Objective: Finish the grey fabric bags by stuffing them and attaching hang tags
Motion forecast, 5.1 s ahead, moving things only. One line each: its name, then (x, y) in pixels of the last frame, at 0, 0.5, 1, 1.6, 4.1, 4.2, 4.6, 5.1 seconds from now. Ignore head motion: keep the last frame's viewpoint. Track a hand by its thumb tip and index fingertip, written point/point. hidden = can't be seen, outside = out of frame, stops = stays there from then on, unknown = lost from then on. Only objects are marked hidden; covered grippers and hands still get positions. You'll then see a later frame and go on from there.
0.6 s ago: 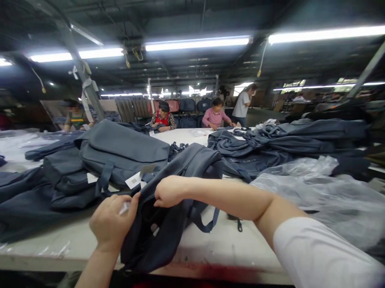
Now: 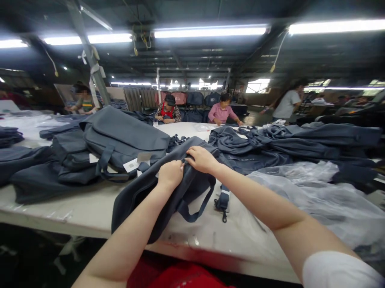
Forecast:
crumpled white wad: (117, 201) (117, 215) outside (111, 257) hidden hidden hidden hidden
grey fabric bag: (165, 188) (169, 180) (167, 180) (171, 179) (176, 181) stops
black and white hang tags: hidden hidden hidden hidden (289, 193) (278, 187) (216, 214) (201, 221)
left hand: (182, 163)/(179, 167) (131, 211)/(120, 223) (83, 261)/(80, 275) (116, 238)/(116, 237) unknown
right hand: (186, 159)/(186, 154) (189, 153)/(194, 153) (184, 149)/(186, 150) (187, 239)/(185, 235) (278, 179)/(279, 179) (276, 172)/(278, 172) (223, 192)/(224, 191) (215, 211)/(219, 208)

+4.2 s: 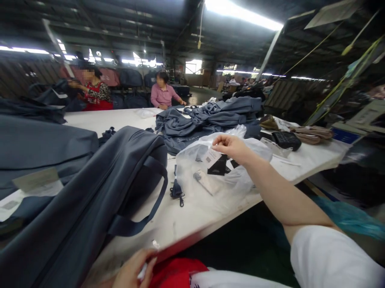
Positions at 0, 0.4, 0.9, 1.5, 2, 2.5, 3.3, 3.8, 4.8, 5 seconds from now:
crumpled white wad: hidden hidden hidden hidden (131, 247) (150, 239) (140, 246) (143, 238) outside outside
black and white hang tags: (215, 162) (163, 220) (151, 231) (173, 246) (176, 235) (164, 250) (154, 243) (159, 239) outside outside
right hand: (211, 148)/(213, 147) (161, 195)/(166, 190) (163, 213)/(169, 204) (173, 254)/(159, 229) (177, 239)/(172, 231) (174, 255)/(171, 248) (173, 229)/(177, 226) (160, 233)/(166, 241) (149, 223)/(150, 230) (129, 259)/(127, 263)

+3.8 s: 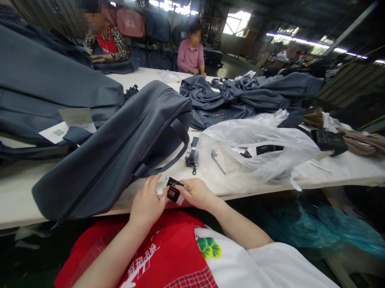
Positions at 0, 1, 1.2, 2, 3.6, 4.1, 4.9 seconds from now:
crumpled white wad: (161, 187) (136, 220) (130, 216) (134, 186) (122, 177) (123, 197) (125, 193)
grey fabric bag: (120, 150) (120, 150) (120, 150) (117, 145) (129, 133) (123, 144) (116, 144)
black and white hang tags: (174, 192) (133, 255) (136, 244) hidden (137, 166) (140, 193) (143, 181)
left hand: (167, 186)/(165, 178) (156, 221)/(160, 221) (150, 208)/(151, 224) (125, 184)/(127, 166) (111, 155)/(120, 165) (123, 161)/(124, 177) (114, 163)/(125, 172)
right hand: (176, 188)/(180, 195) (171, 176)/(171, 182) (150, 198)/(148, 200) (133, 167)/(123, 155) unknown

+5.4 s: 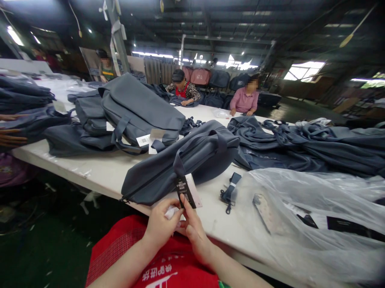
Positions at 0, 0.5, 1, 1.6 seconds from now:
crumpled white wad: (172, 213) (171, 206) (172, 192) (187, 205)
black and white hang tags: (187, 191) (186, 190) (192, 194) (197, 183)
left hand: (181, 209)/(181, 206) (177, 201)/(178, 199) (173, 188)/(174, 180) (196, 204)/(194, 192)
right hand: (186, 227)/(183, 199) (190, 222)/(185, 195) (199, 221)/(193, 199) (199, 200)/(198, 191)

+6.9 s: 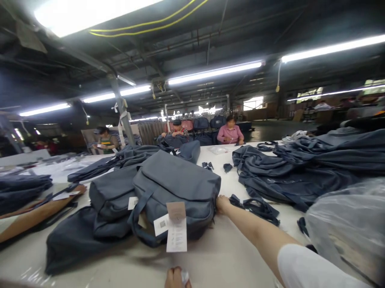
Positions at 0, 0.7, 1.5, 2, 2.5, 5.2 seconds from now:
crumpled white wad: hidden (179, 279) hidden hidden hidden outside
grey fabric bag with tags: (177, 188) (177, 188) (226, 203) (177, 170) (119, 131) (91, 186)
bunch of dark straps: (238, 203) (270, 210) (278, 210) (278, 210) hidden hidden
right hand: (215, 206)/(217, 201) (255, 217)/(251, 206) (253, 217)/(251, 219) unknown

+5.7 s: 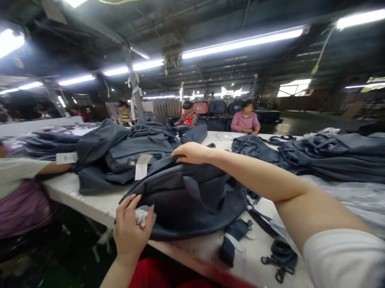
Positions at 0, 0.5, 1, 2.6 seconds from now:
crumpled white wad: (142, 217) (148, 217) (151, 216) hidden
left hand: (150, 206)/(135, 194) (148, 209)/(143, 200) (160, 205)/(150, 188) (157, 191)/(157, 182)

